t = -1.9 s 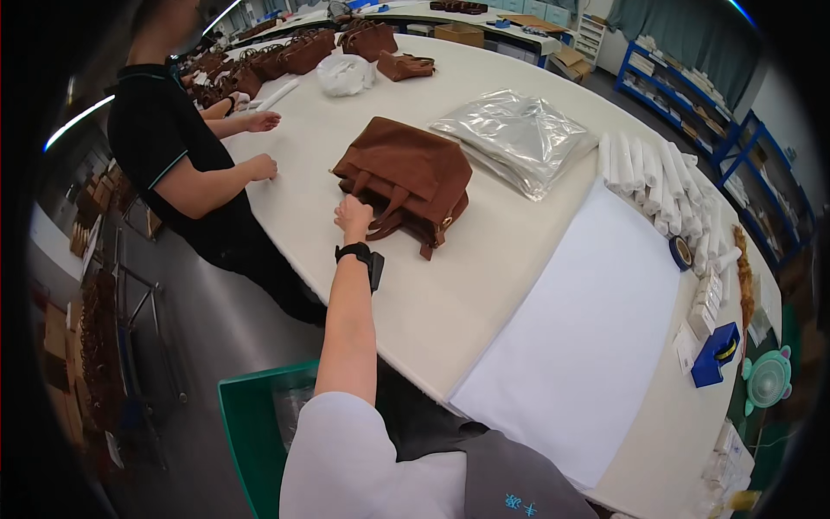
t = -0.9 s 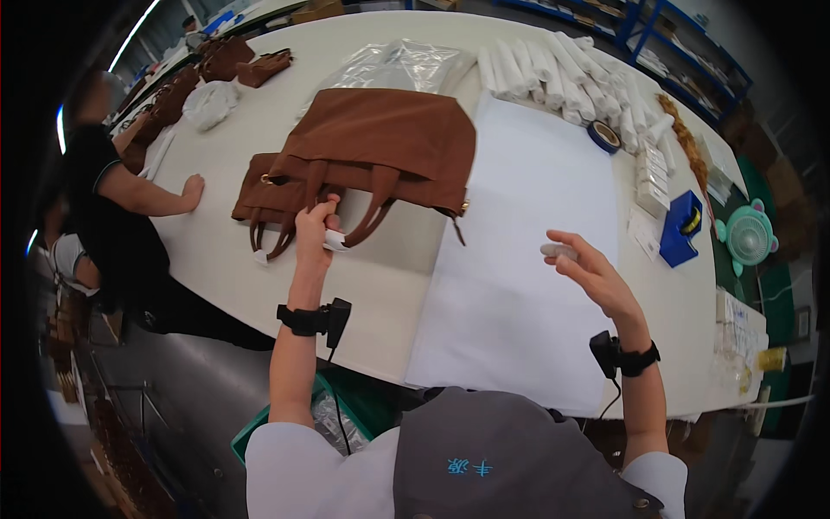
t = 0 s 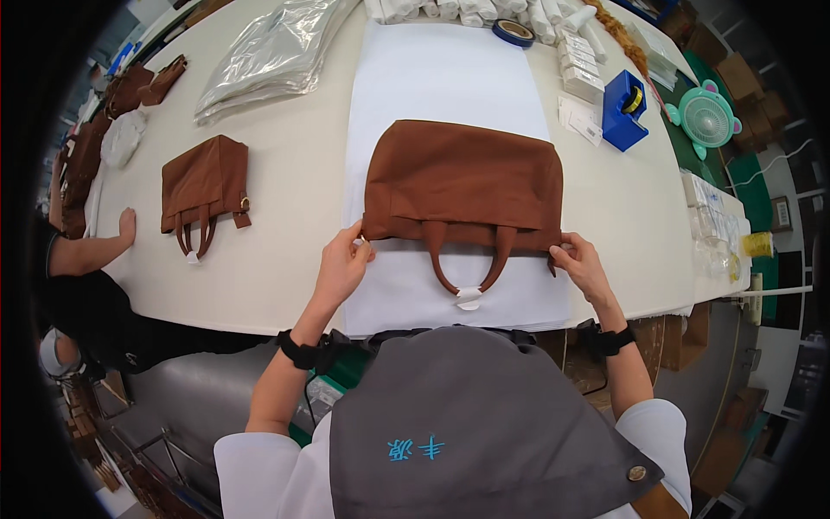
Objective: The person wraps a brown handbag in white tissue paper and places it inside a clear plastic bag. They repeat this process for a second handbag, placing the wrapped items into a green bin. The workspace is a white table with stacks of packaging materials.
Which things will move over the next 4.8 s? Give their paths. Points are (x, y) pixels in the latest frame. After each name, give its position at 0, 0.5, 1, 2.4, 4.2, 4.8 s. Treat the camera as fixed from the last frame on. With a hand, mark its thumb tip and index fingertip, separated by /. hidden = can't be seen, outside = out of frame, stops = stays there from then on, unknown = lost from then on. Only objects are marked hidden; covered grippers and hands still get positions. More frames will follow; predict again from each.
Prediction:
brown handbag: (464, 184) (460, 193) (460, 193) (460, 193) (454, 161) (453, 159)
white paper stuffing roll: hidden hidden (483, 5) (462, 126) hidden hidden
left hand: (370, 246)/(368, 225) (352, 147)/(355, 136) (369, 156)/(371, 157) (400, 105)/(409, 112) (430, 117)/(423, 108) (437, 148)/(444, 117)
right hand: (554, 246)/(552, 243) (554, 80)/(549, 84) (473, 26)/(470, 23) (559, 126)/(547, 135) (495, 112)/(502, 114) (492, 102)/(494, 103)

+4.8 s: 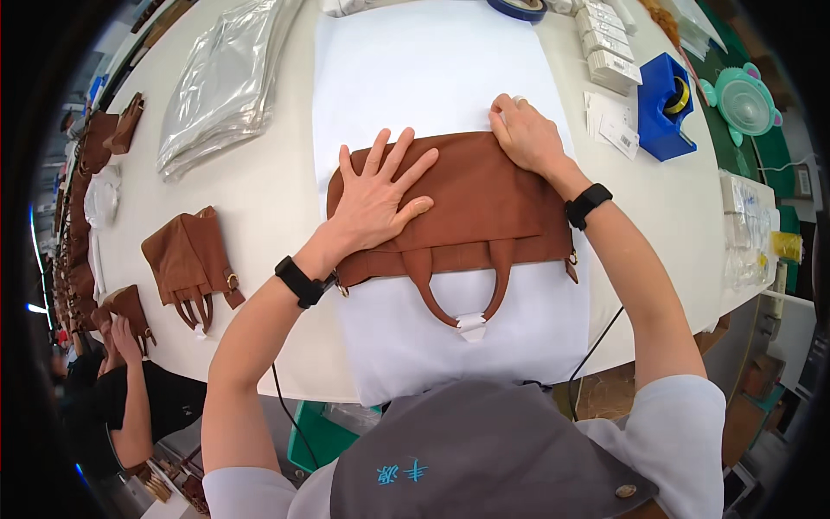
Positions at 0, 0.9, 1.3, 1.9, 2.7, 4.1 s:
white tissue paper sheet: (447, 175) (447, 175) (442, 155) (427, 155) (445, 218) (460, 223)
left hand: (429, 200)/(433, 153) (447, 232)/(437, 157) unknown
right hand: (496, 115)/(499, 112) (563, 86)/(555, 96) (522, 37)/(522, 42) (588, 114)/(574, 89) (538, 270)/(504, 237) (570, 112)/(572, 107)

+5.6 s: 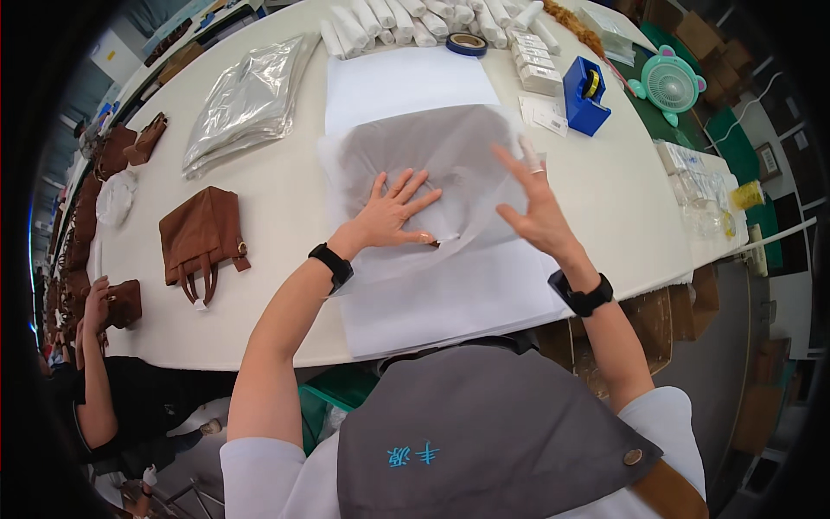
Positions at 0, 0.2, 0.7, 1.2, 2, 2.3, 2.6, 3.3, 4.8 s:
brown handbag: (431, 175) (431, 175) (431, 175) (431, 175) (431, 175) (431, 175) (431, 175) (431, 175) (438, 216)
white tissue paper sheet: (434, 201) (433, 193) (428, 194) (432, 189) (434, 188) (434, 187) (434, 187) (434, 187) (442, 235)
right hand: (500, 199)/(494, 163) (470, 202)/(465, 193) (463, 175)/(468, 175) (470, 171)/(478, 171) (498, 221)/(494, 206) (595, 112)/(601, 107) (601, 115)/(600, 119) (447, 158)/(436, 159) (537, 177)/(529, 190)

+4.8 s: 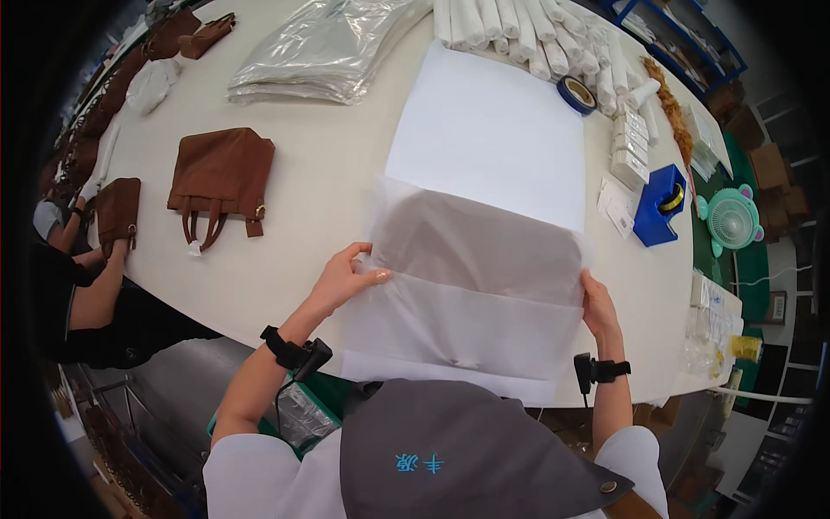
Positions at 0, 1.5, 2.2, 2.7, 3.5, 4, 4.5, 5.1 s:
white tissue paper sheet: (472, 288) (469, 299) (469, 299) (469, 299) (469, 299) (474, 306) (469, 300) (466, 305)
clear plastic bag: (324, 49) (336, 38) (410, 101) (565, 9) (492, 136) (486, 168) (494, 173) (491, 198)
left hand: (380, 271)/(374, 255) (354, 29)/(348, 35) (436, 113)/(432, 111) outside (423, 140)/(416, 173) (395, 225)/(388, 218) (394, 240)/(391, 226) (379, 293)/(381, 264)
right hand: (585, 272)/(569, 276) (630, 256)/(625, 261) (489, 109)/(482, 132) (759, 149)/(758, 131) (588, 187)/(585, 212) (575, 237)/(574, 259) (580, 278)/(587, 285) (567, 316)/(579, 322)

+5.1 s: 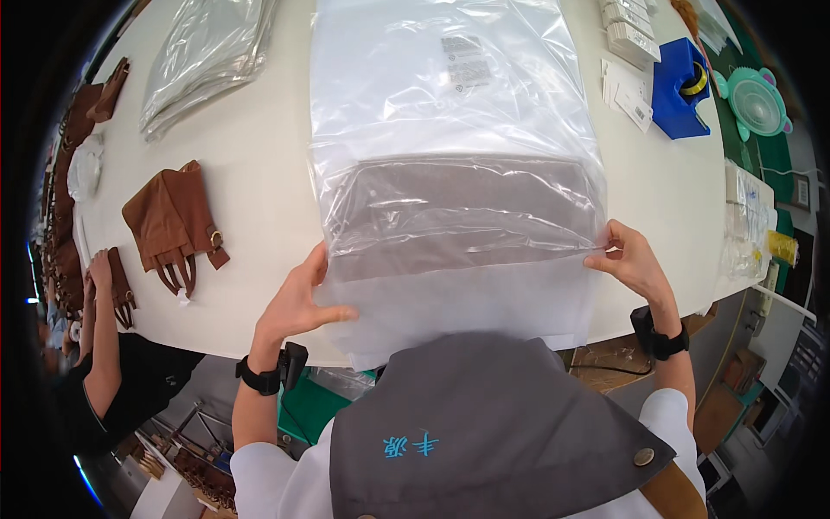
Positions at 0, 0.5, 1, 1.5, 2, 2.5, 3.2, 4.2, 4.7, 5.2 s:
brown handbag: (464, 231) (463, 232) (472, 223) (453, 147) (450, 98) stops
white tissue paper sheet: (464, 257) (463, 255) (472, 246) (454, 166) (450, 114) stops
clear plastic bag: (454, 123) (458, 157) (462, 199) (449, 173) (457, 178) (480, 157) (479, 191) (484, 173) (477, 172) (477, 172)
white barcode label: hidden hidden hidden hidden (647, 121) (624, 101) (511, 157) (499, 64) stops
spare white barcode labels: hidden hidden hidden hidden hidden hidden (625, 172) (598, 138) (611, 151) (608, 162)
left hand: (353, 291)/(348, 250) (343, 291)/(341, 287) (343, 313)/(341, 319) (376, 301)/(377, 280) (371, 238)/(350, 191) (480, 281)/(498, 233) (513, 283)/(542, 253) (438, 256)/(445, 221) (403, 260)/(410, 228) (425, 260)/(432, 229)
right hand: (589, 247)/(605, 252) (582, 269)/(593, 281) (585, 300)/(588, 305) (600, 240)/(582, 245) (590, 159)/(605, 118) (629, 130)/(637, 111) (525, 219)/(533, 179) (588, 155)/(606, 137) (627, 159)/(627, 126) (613, 176)/(609, 143)

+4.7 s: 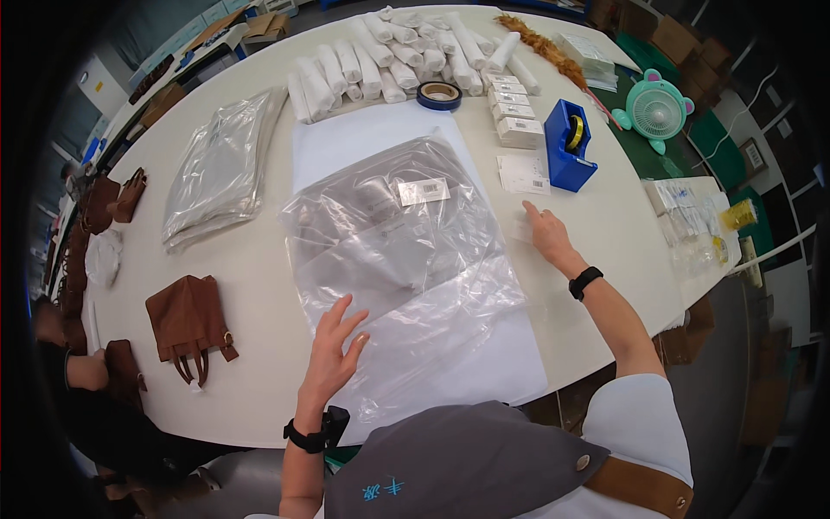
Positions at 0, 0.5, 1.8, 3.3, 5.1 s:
left hand: (365, 335)/(366, 311) (381, 335)/(382, 312) (335, 229)/(324, 200) (345, 316)/(333, 324) (341, 365)/(343, 339)
right hand: (539, 226)/(529, 200) (530, 244)/(516, 220) (388, 207)/(383, 172) (444, 386)/(433, 388) (542, 266)/(530, 245)

